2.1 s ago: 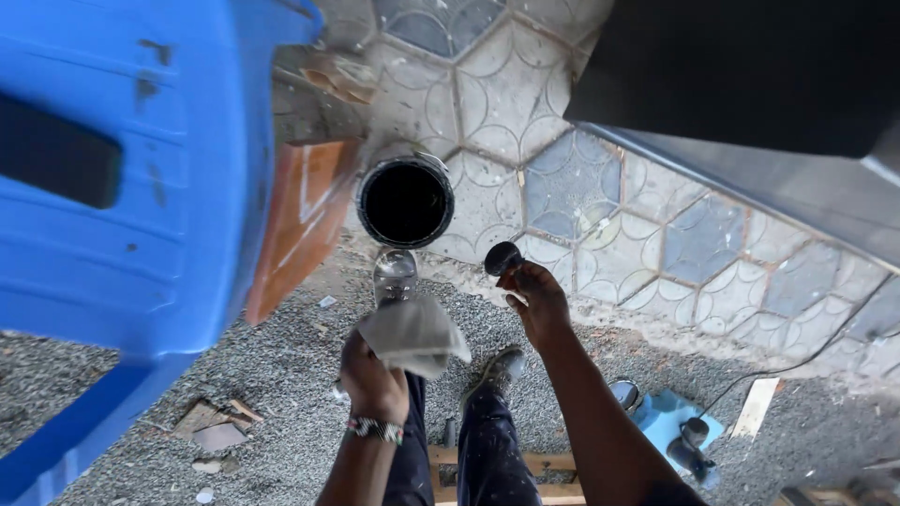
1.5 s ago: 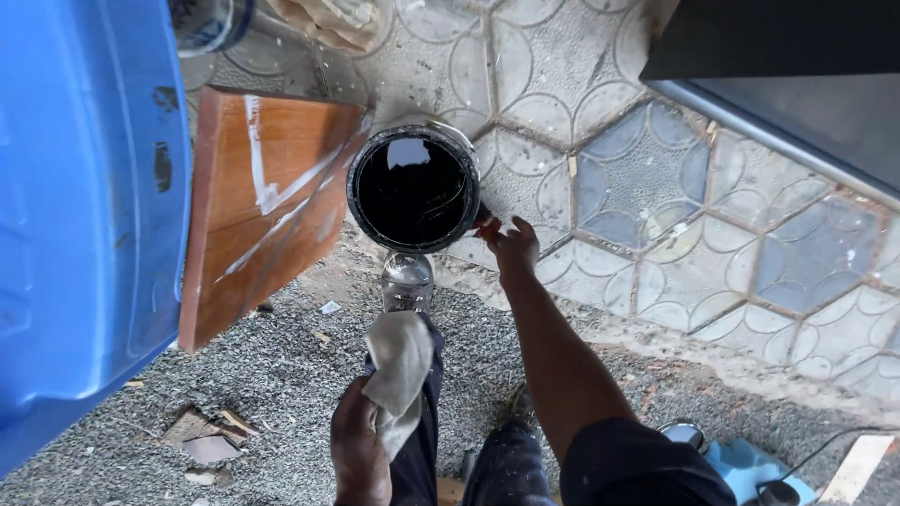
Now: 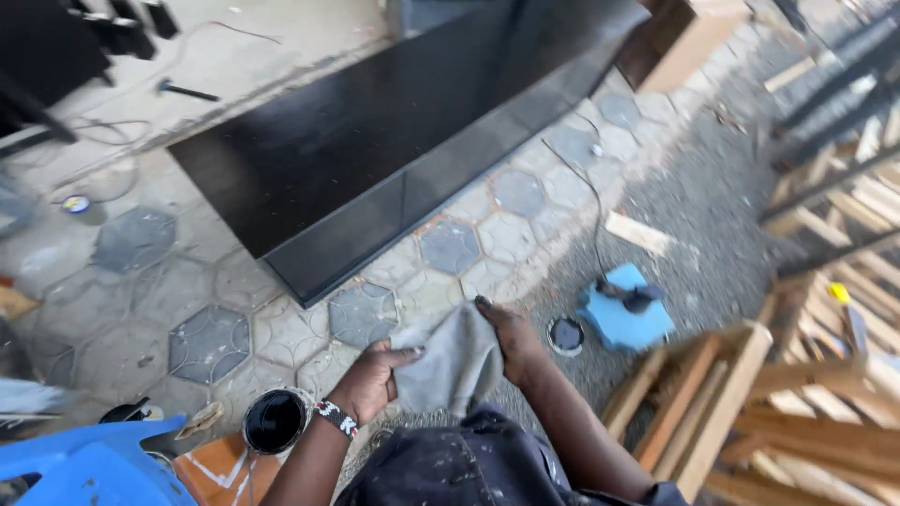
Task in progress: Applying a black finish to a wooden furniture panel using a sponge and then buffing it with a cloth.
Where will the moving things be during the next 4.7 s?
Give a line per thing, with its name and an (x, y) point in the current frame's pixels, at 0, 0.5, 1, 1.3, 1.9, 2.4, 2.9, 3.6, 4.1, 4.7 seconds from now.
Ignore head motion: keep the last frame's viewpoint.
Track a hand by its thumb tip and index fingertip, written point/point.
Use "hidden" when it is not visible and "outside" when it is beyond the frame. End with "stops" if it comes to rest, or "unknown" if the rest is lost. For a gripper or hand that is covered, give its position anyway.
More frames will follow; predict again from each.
grey-white cloth: (447, 360) (422, 327) (382, 361) (384, 378) (378, 381) (398, 338) (431, 313) (420, 146) (225, 364) (371, 152)
left hand: (421, 343)/(425, 342) (368, 318)/(368, 315) (305, 348)/(338, 347) (340, 372)/(347, 371) (332, 378)/(334, 368) (217, 349)/(274, 312) (292, 301)/(325, 296) (306, 260)/(322, 262) (246, 295)/(267, 292) (269, 264)/(287, 262)
right hand: (477, 306)/(471, 313) (489, 318)/(481, 315) (436, 332)/(430, 332) (421, 354)/(419, 360) (428, 359)/(423, 366) (421, 324)/(432, 301) (433, 297)/(446, 294) (416, 169)/(414, 151) (224, 343)/(213, 353) (366, 181)/(364, 165)

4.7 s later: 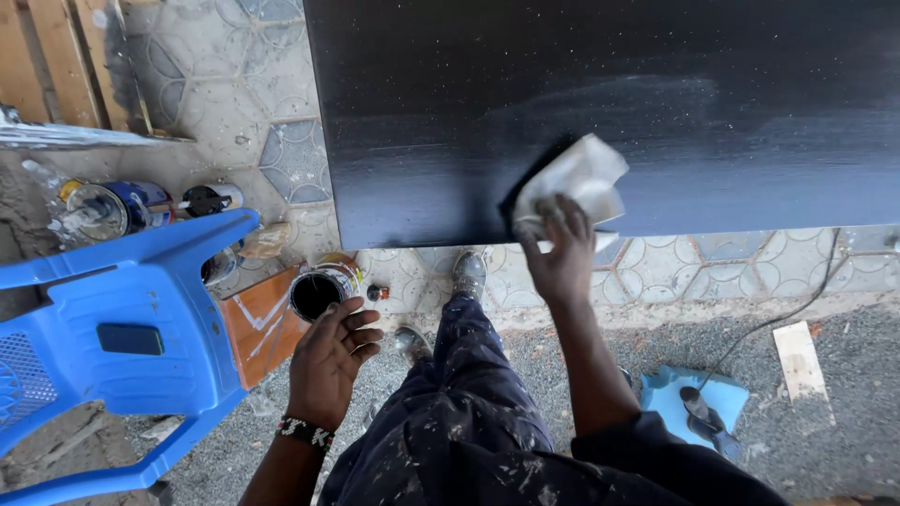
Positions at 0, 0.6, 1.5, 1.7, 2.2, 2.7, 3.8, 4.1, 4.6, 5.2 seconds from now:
grey-white cloth: (574, 190) (634, 190) (632, 164) (611, 159) (376, 161) (382, 90) (408, 311) (429, 210) (343, 301) (497, 300)
left hand: (332, 314)/(359, 303) (292, 287)/(322, 279) (223, 157)/(265, 169) (216, 157)/(260, 168) (214, 152)/(263, 165) (246, 133)/(292, 148) (222, 183)/(267, 181) (249, 199)/(281, 197) (261, 200)/(273, 202) (400, 239)/(341, 216)
right hand: (531, 229)/(547, 202) (592, 190)/(645, 169) (609, 185)/(611, 166) (553, 137)/(605, 118) (339, 179)/(346, 142) (378, 122)/(379, 111) (411, 312)/(413, 289) (470, 220)/(476, 213) (350, 326)/(347, 294) (492, 321)/(508, 304)

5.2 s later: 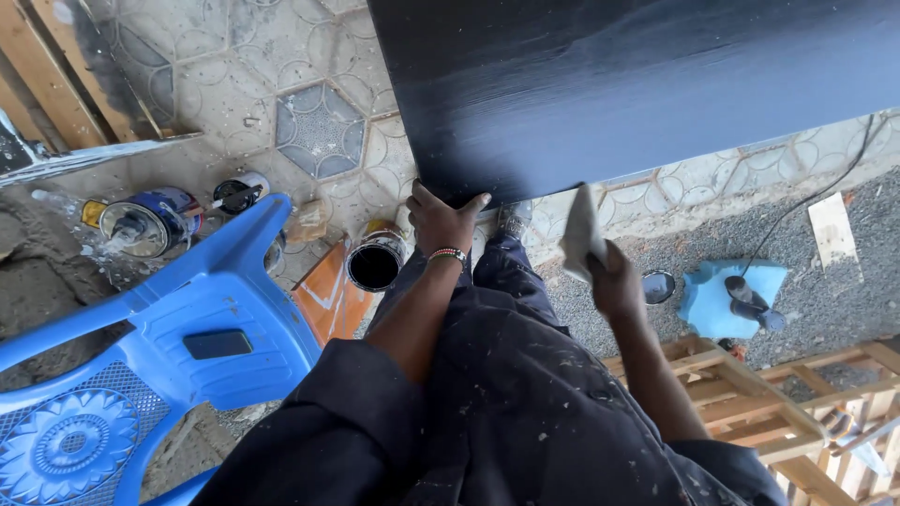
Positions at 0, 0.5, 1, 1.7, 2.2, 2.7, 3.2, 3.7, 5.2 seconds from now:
grey-white cloth: (581, 235) (550, 231) (547, 235) (566, 235) (606, 238) (670, 248) (706, 232) (706, 247) outside
left hand: (485, 195)/(415, 182) (462, 180)/(409, 169) (456, 189)/(413, 163) (456, 189)/(459, 196) (398, 198)/(418, 199) (521, 168)/(527, 183) (721, 206)/(707, 208) (690, 217)/(679, 193) (440, 35)/(453, 41)
right hand: (582, 256)/(591, 237) (563, 254)/(564, 237) (557, 256)/(558, 241) (574, 257)/(577, 243) (614, 260)/(616, 245) (674, 260)/(675, 237) (720, 257)/(722, 235) (751, 274)/(750, 261) outside

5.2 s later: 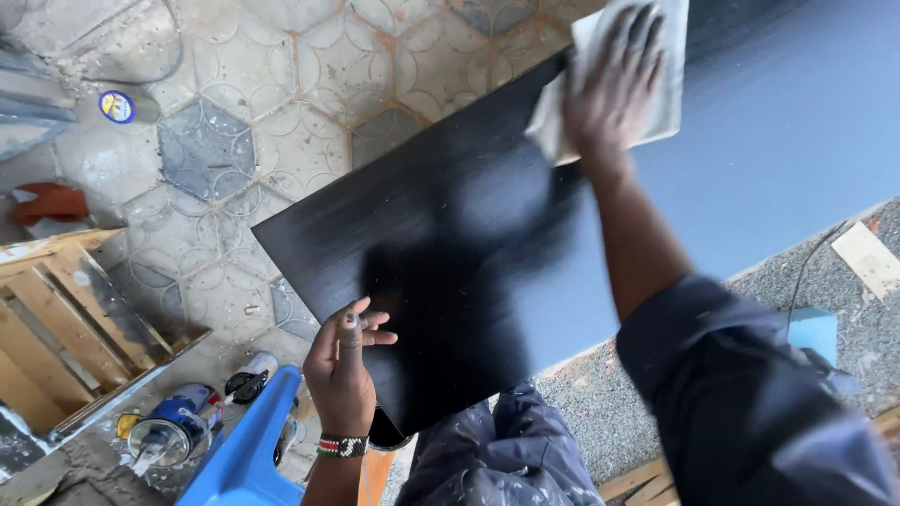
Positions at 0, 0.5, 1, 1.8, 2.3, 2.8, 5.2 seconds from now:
grey-white cloth: (616, 77) (763, 48) (650, 199) (519, 280) (608, 252) (376, 443) (677, 72)
left hand: (344, 316)/(365, 299) (392, 247)/(413, 240) (478, 217)/(485, 213) (490, 220)/(504, 212) (293, 308)/(289, 290) (306, 430)/(312, 399) (765, 134)/(736, 145)
right hand: (554, 79)/(600, 40) (708, 48)/(724, 9) (606, 236)/(623, 193) (545, 303)/(552, 283) (537, 273)/(581, 232) (384, 433)/(367, 417) (673, 121)/(666, 91)

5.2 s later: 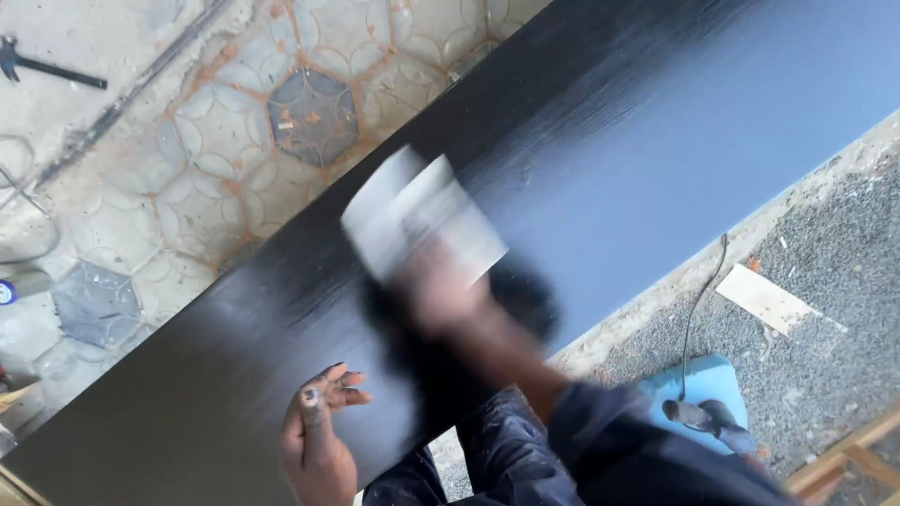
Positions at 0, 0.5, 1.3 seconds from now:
grey-white cloth: (422, 225) (716, 95) (349, 444)
left hand: (307, 391)/(344, 368) (312, 416)/(349, 391) outside
right hand: (424, 270)/(420, 240) (660, 135)/(666, 116) (388, 443)/(380, 437)

